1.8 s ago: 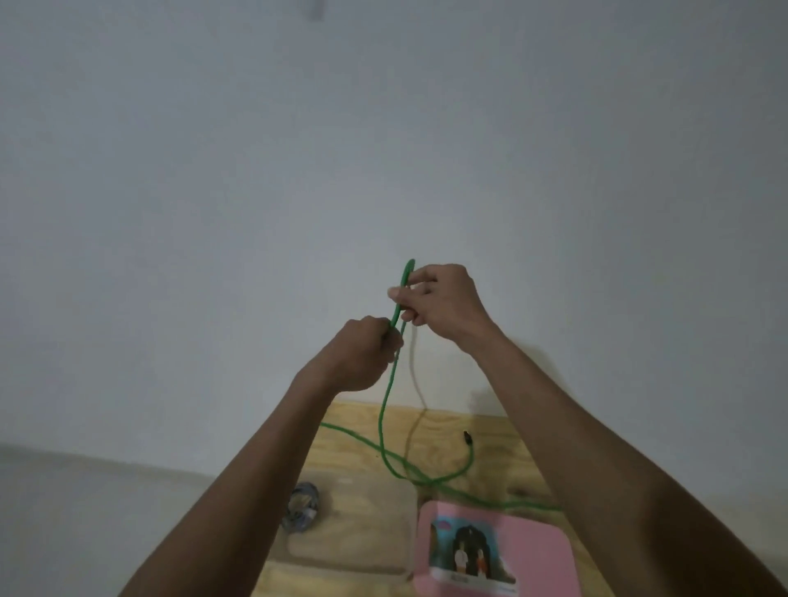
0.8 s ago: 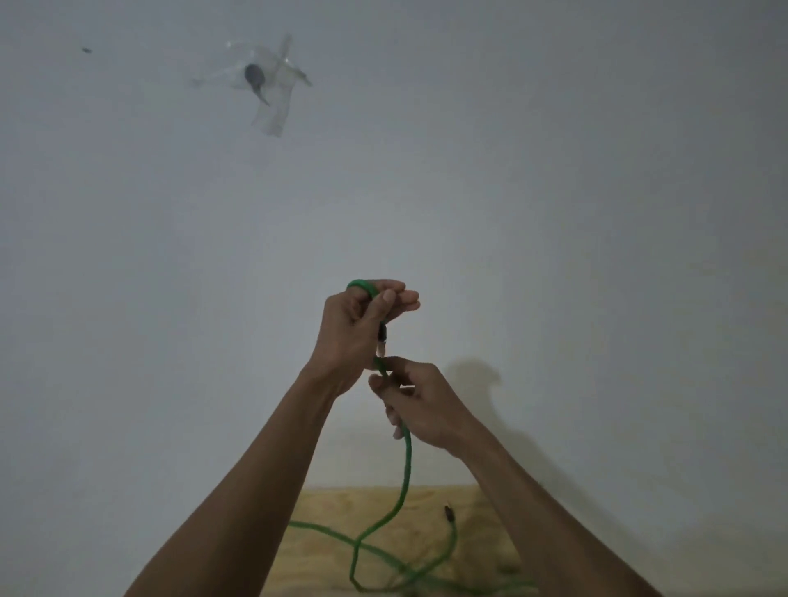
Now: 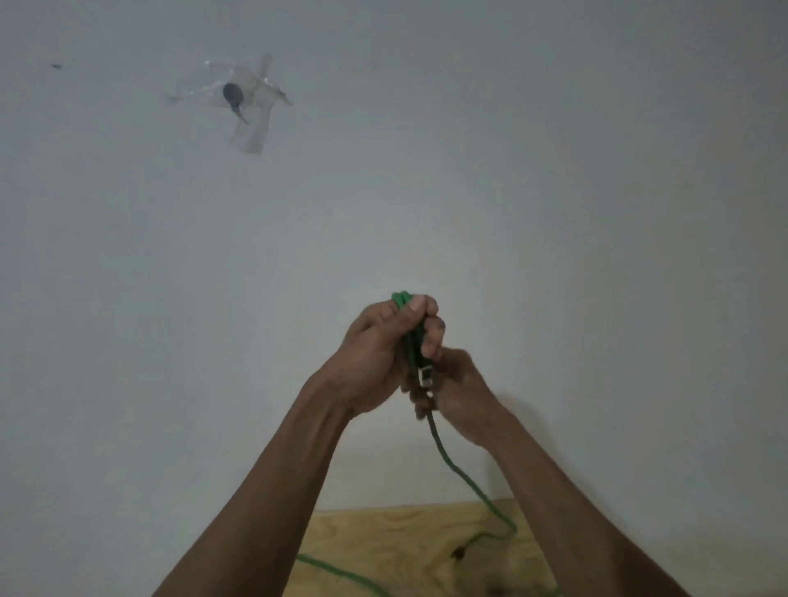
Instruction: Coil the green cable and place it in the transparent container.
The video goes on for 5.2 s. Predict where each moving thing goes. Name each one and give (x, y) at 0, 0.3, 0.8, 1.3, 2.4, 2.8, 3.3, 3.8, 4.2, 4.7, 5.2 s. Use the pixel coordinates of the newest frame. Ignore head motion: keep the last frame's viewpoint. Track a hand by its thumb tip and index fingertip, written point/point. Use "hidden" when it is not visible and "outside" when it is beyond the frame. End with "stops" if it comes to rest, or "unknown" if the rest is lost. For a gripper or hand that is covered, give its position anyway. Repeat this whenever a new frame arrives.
green cable: (412, 338) (375, 299) (416, 368) (369, 324) (385, 402) (380, 403) (397, 392) (372, 379) (378, 388) (380, 382) (385, 396)
left hand: (422, 299)/(435, 316) (393, 300)/(401, 314) (427, 321)/(447, 356) (390, 324)/(397, 346) (401, 355)/(403, 416) (385, 336)/(403, 412) (364, 335)/(401, 391) (346, 333)/(372, 375) (351, 338)/(382, 376) (376, 344)/(382, 364) (378, 373)/(378, 378)
right hand: (409, 364)/(401, 378) (394, 394)/(383, 390) (416, 336)/(409, 343) (400, 406)/(390, 407) (399, 391)/(399, 399) (384, 381)/(399, 377) (381, 356)/(396, 361) (374, 381)/(384, 375) (370, 395)/(380, 384) (382, 375)/(389, 359) (384, 382)/(393, 373)

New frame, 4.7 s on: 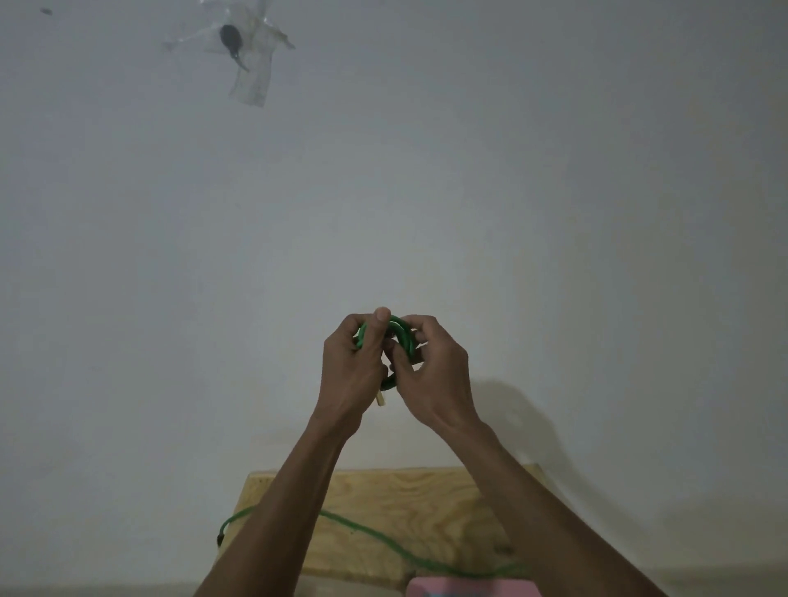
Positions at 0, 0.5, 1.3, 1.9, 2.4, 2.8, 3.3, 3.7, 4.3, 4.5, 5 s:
green cable: (389, 347) (395, 361) (364, 398) (318, 508) outside outside outside stops
green cable: (394, 545) (394, 545) (394, 545) (394, 545) (394, 545) (394, 545) (394, 545) (394, 545) (380, 526) (371, 511) (330, 424)
left hand: (384, 308)/(391, 329) (387, 338)/(387, 343) (356, 376)/(355, 377) (285, 466)/(298, 471) outside/(265, 566) outside/(243, 580) outside/(244, 578) (289, 548)/(285, 524) (313, 531)/(320, 517) (323, 511)/(326, 511) (241, 491)/(238, 500)
right hand: (391, 340)/(399, 324) (393, 347)/(402, 338) (365, 383)/(370, 361) (318, 489)/(327, 478) outside outside outside/(321, 593) (355, 537)/(355, 528) (395, 537)/(385, 526) (381, 529)/(370, 509) (327, 429)/(326, 425)

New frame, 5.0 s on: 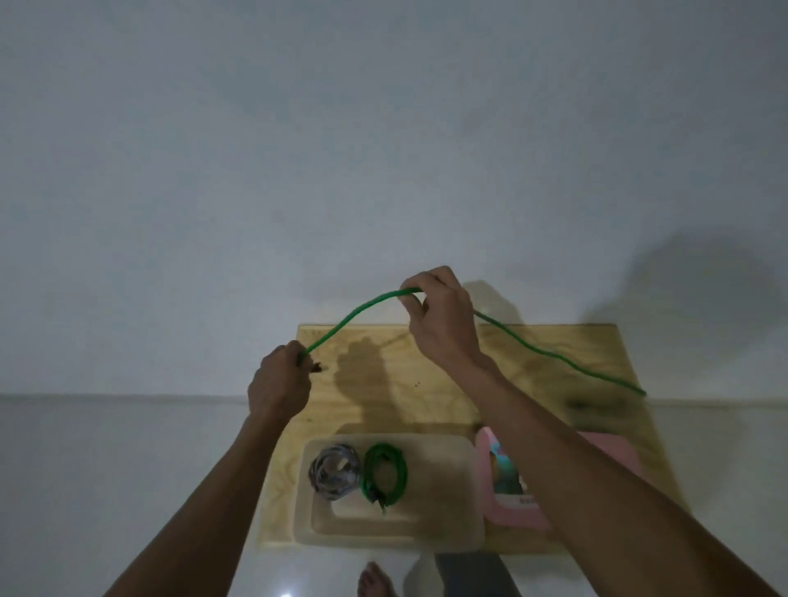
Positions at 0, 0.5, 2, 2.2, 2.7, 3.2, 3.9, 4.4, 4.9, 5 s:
green cable: (412, 292) (390, 218) (649, 170) (610, 196) (746, 184) (673, 53) outside (665, 54) (700, 252) (711, 273)
left hand: (305, 354)/(303, 363) (284, 283)/(300, 303) outside outside/(625, 18) (777, 80)/(780, 205) outside/(669, 37) outside outside/(651, 39) (694, 87)/(665, 238) (698, 96)/(688, 263)
right hand: (406, 296)/(404, 291) (386, 219)/(391, 180) (551, 207)/(524, 225) (561, 220)/(540, 226) (668, 110)/(662, 103) (598, 201)/(581, 214) (653, 160)/(665, 175) (608, 238)/(592, 243) (650, 195)/(676, 162) (648, 194)/(674, 155)

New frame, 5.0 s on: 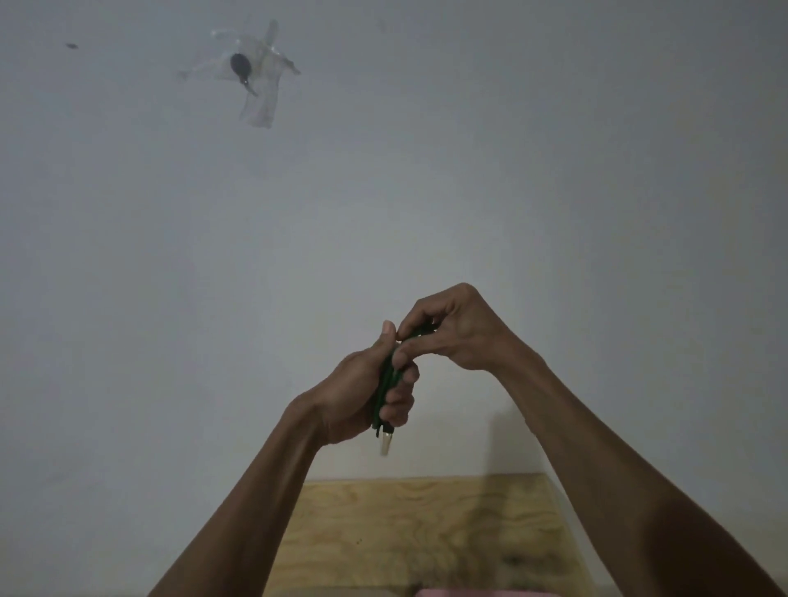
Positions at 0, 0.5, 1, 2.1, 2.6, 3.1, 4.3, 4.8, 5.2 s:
green cable: (387, 384) (397, 334) (389, 367) (391, 388) (395, 384) (382, 377) (332, 423) (318, 483) (346, 579)
left hand: (396, 318)/(407, 385) (402, 283)/(419, 314) (424, 332)/(418, 387) (381, 350)/(400, 375) (396, 362)/(399, 369) (371, 355)/(381, 356) (314, 396)/(329, 385) (299, 451)/(313, 460) (273, 560)/(272, 548)
right hand: (396, 355)/(404, 338) (400, 381)/(407, 410) (408, 387)/(421, 373) (394, 369)/(391, 360) (398, 372)/(398, 358) (382, 373)/(386, 346) (332, 408)/(333, 391) (319, 470)/(324, 454) (348, 563)/(352, 538)

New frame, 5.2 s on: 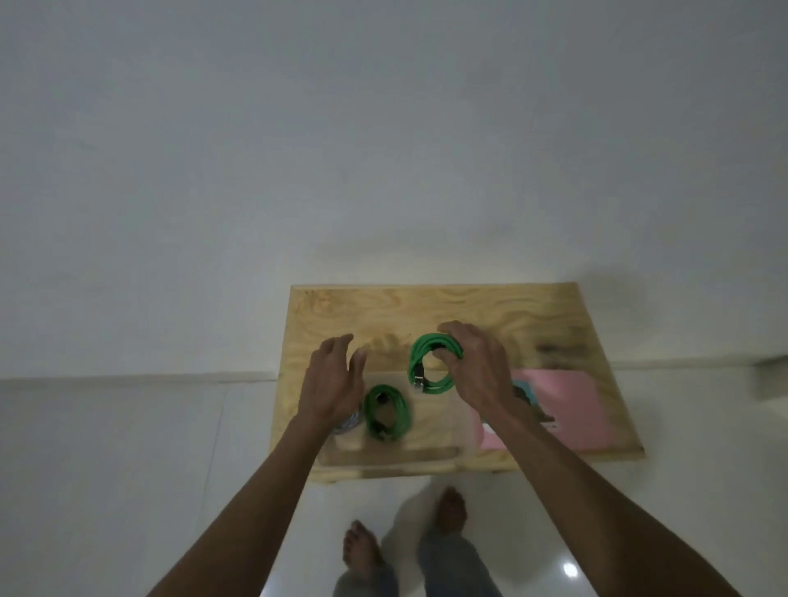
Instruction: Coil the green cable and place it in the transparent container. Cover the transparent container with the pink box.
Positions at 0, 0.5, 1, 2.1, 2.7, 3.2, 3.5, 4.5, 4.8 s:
green cable: (435, 363) (424, 405) (425, 408) (436, 407) (436, 407) (436, 407) (436, 407) hidden hidden
pink lid with picture sticker: (550, 410) (550, 410) (550, 410) (550, 410) (555, 401) (578, 373) (512, 338) (393, 416) (392, 416)
left hand: (361, 349)/(348, 339) (353, 399)/(333, 371) (353, 401)/(334, 371) (530, 372)/(505, 348) (544, 414)/(495, 382) (559, 376)/(515, 344) (491, 331)/(441, 302) (379, 428)/(335, 395) (374, 427)/(323, 389)
right hand: (437, 351)/(439, 331) (437, 401)/(426, 386) (442, 412)/(438, 393) (586, 375)/(583, 356) (595, 408)/(605, 386) (611, 377)/(629, 359) (547, 334)/(570, 316) (439, 419)/(462, 385) (436, 419)/(460, 390)

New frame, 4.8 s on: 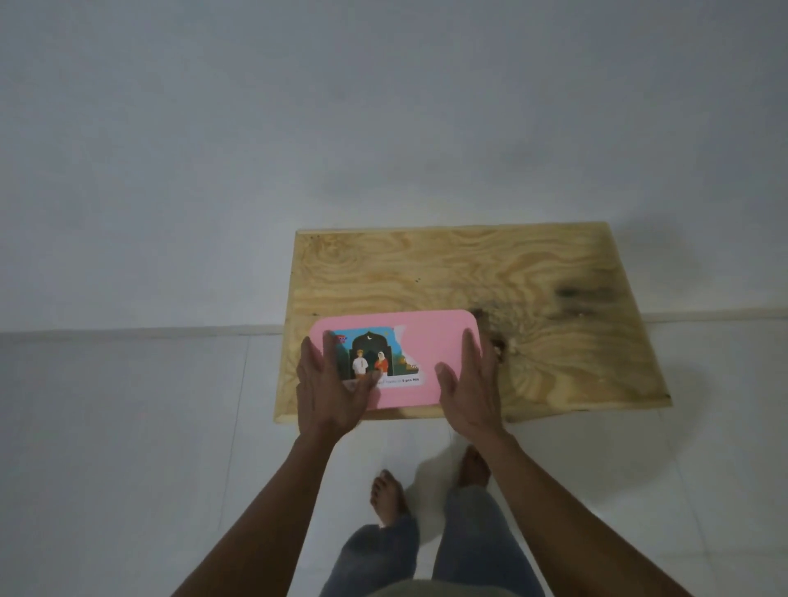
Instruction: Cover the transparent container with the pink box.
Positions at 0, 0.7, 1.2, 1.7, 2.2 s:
pink lid with picture sticker: (395, 358) (394, 353) (394, 268) (403, 230) (403, 230)
left hand: (378, 369)/(326, 332) (375, 363)/(328, 332) (377, 270)/(341, 250) (387, 232)/(352, 211) (379, 231)/(350, 212)
right hand: (442, 362)/(469, 333) (434, 359)/(467, 329) (434, 273)/(462, 252) (438, 235)/(463, 216) (442, 233)/(463, 210)

